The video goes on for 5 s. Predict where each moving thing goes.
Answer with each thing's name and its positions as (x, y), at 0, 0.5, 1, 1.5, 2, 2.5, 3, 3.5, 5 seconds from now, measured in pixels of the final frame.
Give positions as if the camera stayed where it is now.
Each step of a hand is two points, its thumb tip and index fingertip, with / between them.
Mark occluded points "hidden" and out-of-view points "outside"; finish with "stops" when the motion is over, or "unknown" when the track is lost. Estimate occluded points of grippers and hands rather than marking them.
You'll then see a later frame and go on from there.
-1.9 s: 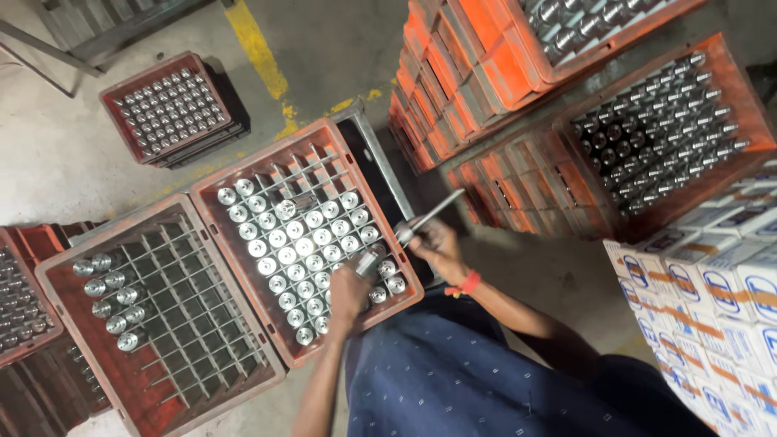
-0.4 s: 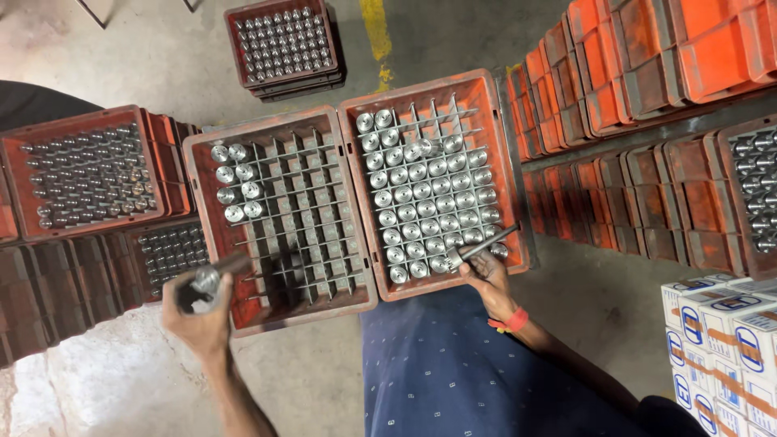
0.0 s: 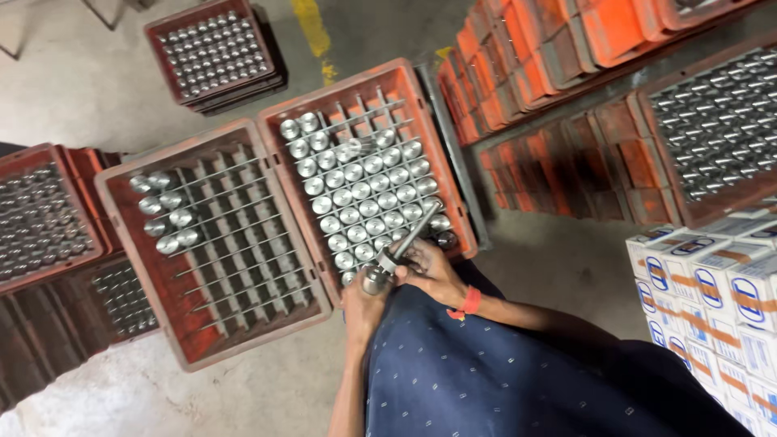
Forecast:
metal gauge with long rod handle: (410, 235) (460, 219) (528, 204) (501, 216) (463, 234) (417, 239) (439, 246) (503, 195) (424, 237)
shiny steel cylindrical part: (375, 279) (423, 254) (404, 129) stops
shiny steel cylindrical part: (187, 238) (187, 238) (187, 238) (187, 238) (196, 233) (257, 264) (410, 268) (343, 165) (340, 135)
shiny steel cylindrical part: (168, 244) (168, 244) (168, 244) (168, 244) (168, 244) (168, 244) (168, 244) (168, 244) (281, 265)
left hand: (390, 277)/(376, 269) (431, 266)/(417, 247) (391, 150)/(386, 128) (289, 179)/(281, 179) (213, 223)/(178, 223) (264, 249)/(259, 240) (417, 280)/(407, 262) (356, 182)/(329, 161) (307, 261)/(297, 268)
right hand: (398, 272)/(393, 251) (448, 248)/(444, 227) (504, 216)/(508, 201) (481, 231)/(483, 217) (443, 250)/(444, 234) (401, 266)/(402, 247) (422, 277)/(422, 252) (477, 209)/(482, 195) (406, 263)/(406, 245)

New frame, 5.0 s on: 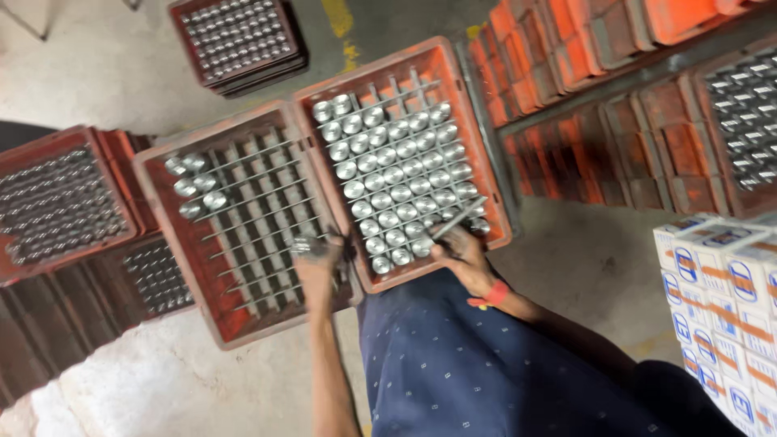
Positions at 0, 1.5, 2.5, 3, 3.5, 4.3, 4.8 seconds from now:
metal gauge with long rod handle: (452, 223) (537, 224) (463, 228) (478, 235) (558, 171) (549, 220) (502, 226)
shiny steel cylindrical part: (311, 248) (363, 95) stops
shiny steel cylindrical part: (215, 200) (215, 200) (350, 246) (449, 257) (412, 196) (393, 106) (393, 106)
shiny steel cylindrical part: (191, 210) (191, 210) (191, 210) (191, 210) (191, 210) (191, 210) (188, 232)
left hand: (335, 245)/(325, 252) (316, 171)/(305, 165) (375, 240)/(366, 246) (455, 268)/(445, 247) (400, 211)/(398, 186) (218, 225)/(182, 210) (193, 233)/(162, 233)
right hand: (433, 249)/(433, 231) (511, 237)/(515, 223) (444, 255)/(443, 233) (465, 264)/(460, 241) (532, 187)/(537, 171) (526, 236)/(528, 221) (478, 243)/(479, 228)

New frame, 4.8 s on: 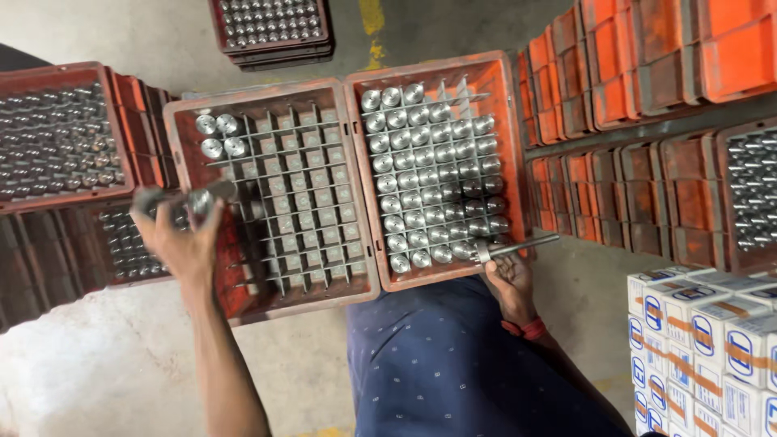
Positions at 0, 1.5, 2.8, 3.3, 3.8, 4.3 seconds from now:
metal gauge with long rod handle: (514, 248) (591, 203) (466, 243) (448, 240) (518, 198) (543, 234)
shiny steel cylindrical part: (206, 198) (423, 116) (435, 88) stops
shiny steel cylindrical part: (234, 147) (234, 147) (269, 235) (420, 274) (434, 230) (447, 127)
left hand: (208, 200)/(176, 195) (427, 125)/(412, 98) (308, 220)/(292, 225) (428, 276)/(414, 268) (447, 238)/(424, 216) (441, 129)/(441, 116)
right hand: (487, 261)/(489, 246) (565, 209)/(575, 195) (457, 258)/(459, 249) (436, 275)/(430, 252) (491, 223)/(493, 203) (521, 245)/(524, 231)

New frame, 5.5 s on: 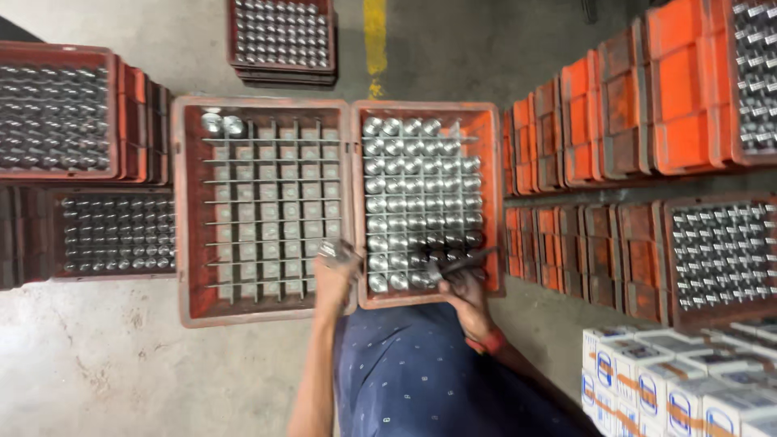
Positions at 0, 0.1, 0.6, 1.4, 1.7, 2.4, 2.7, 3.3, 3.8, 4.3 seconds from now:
metal gauge with long rod handle: (459, 263) (453, 255) (452, 270) (538, 269) (520, 283) (496, 288) (491, 295) (456, 261) (461, 270) (514, 246)
shiny steel cylindrical part: (336, 252) (372, 275) (427, 291) (447, 140) stops
shiny steel cylindrical part: (233, 125) (233, 125) (233, 125) (233, 125) (233, 125) (230, 127) (232, 130) (395, 280) (425, 291) (430, 249)
left hand: (362, 248)/(354, 257) (391, 273)/(378, 273) (430, 302)/(417, 283) (428, 151)/(431, 134) (310, 165)/(302, 156) (242, 127)/(205, 108) (247, 128)/(199, 104) (408, 283)/(393, 274) (427, 303)/(419, 285) (440, 262)/(427, 239)
right hand: (437, 283)/(443, 272) (432, 295)/(434, 266) (439, 299)/(436, 278) (515, 273)/(520, 260) (503, 285)/(508, 275) (475, 293)/(479, 283) (468, 302)/(471, 289) (437, 288)/(438, 265) (447, 296)/(443, 276) (490, 259)/(498, 241)

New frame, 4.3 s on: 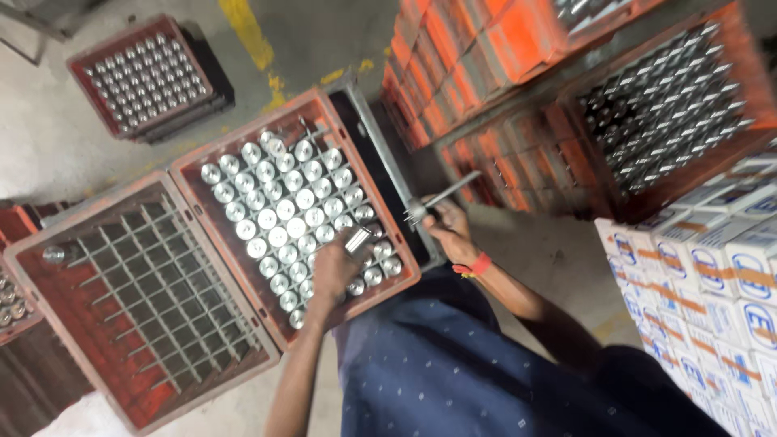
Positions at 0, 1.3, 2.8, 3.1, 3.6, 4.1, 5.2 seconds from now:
metal gauge with long rod handle: (439, 198) (453, 263) (472, 185) (468, 204) hidden hidden hidden
red plastic crate with dividers: (295, 218) (295, 218) (295, 218) (295, 218) (295, 218) (295, 218) (388, 257)
shiny steel cylindrical part: (357, 240) (352, 122) hidden hidden hidden hidden hidden
shiny steel cylindrical part: (55, 255) (51, 252) (315, 172) (305, 145) hidden hidden hidden
left hand: (370, 250)/(353, 230) (93, 232)/(42, 240) (333, 177)/(308, 161) (305, 131)/(283, 108) (303, 151)/(268, 143) (310, 237)/(301, 211) (375, 313)/(345, 310)
right hand: (421, 223)/(423, 200) (439, 278)/(439, 274) (446, 196)/(447, 178) (448, 209)/(447, 198) (376, 184)/(368, 181) unknown

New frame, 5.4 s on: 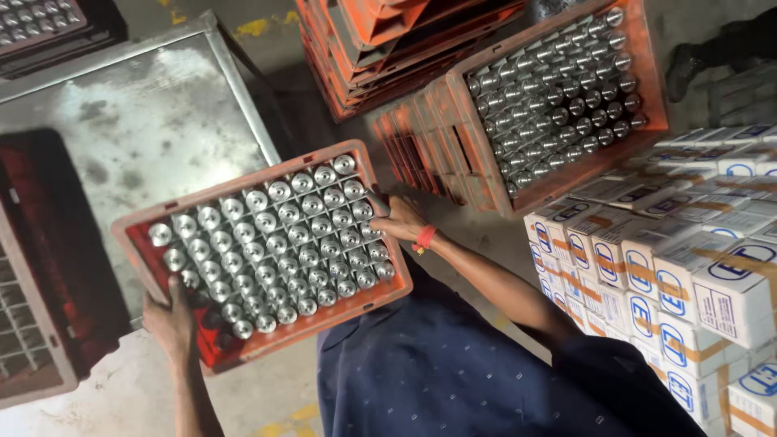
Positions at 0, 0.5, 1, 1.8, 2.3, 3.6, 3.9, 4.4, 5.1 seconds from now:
metal gauge with long rod handle: (380, 204) (413, 211) (446, 218) (686, 55) (732, 64) (163, 235) (92, 250) (285, 200) (333, 167)
red plastic crate with dividers: (265, 252) (288, 246) (364, 234) (585, 112) stops
worn brownish-red crate with dividers: (18, 291) (18, 291) (18, 291) (18, 291) (18, 291) (18, 291) outside (145, 215) (167, 179)
left hand: (172, 276)/(155, 280) (215, 279)/(223, 274) unknown
right hand: (367, 226)/(380, 217) (374, 255)/(390, 244) (449, 235)/(460, 220) (662, 45)/(678, 70) (755, 48)/(728, 58) (121, 247)/(138, 240) (46, 282)/(69, 240) (260, 206)/(277, 189) (318, 160)/(336, 141)

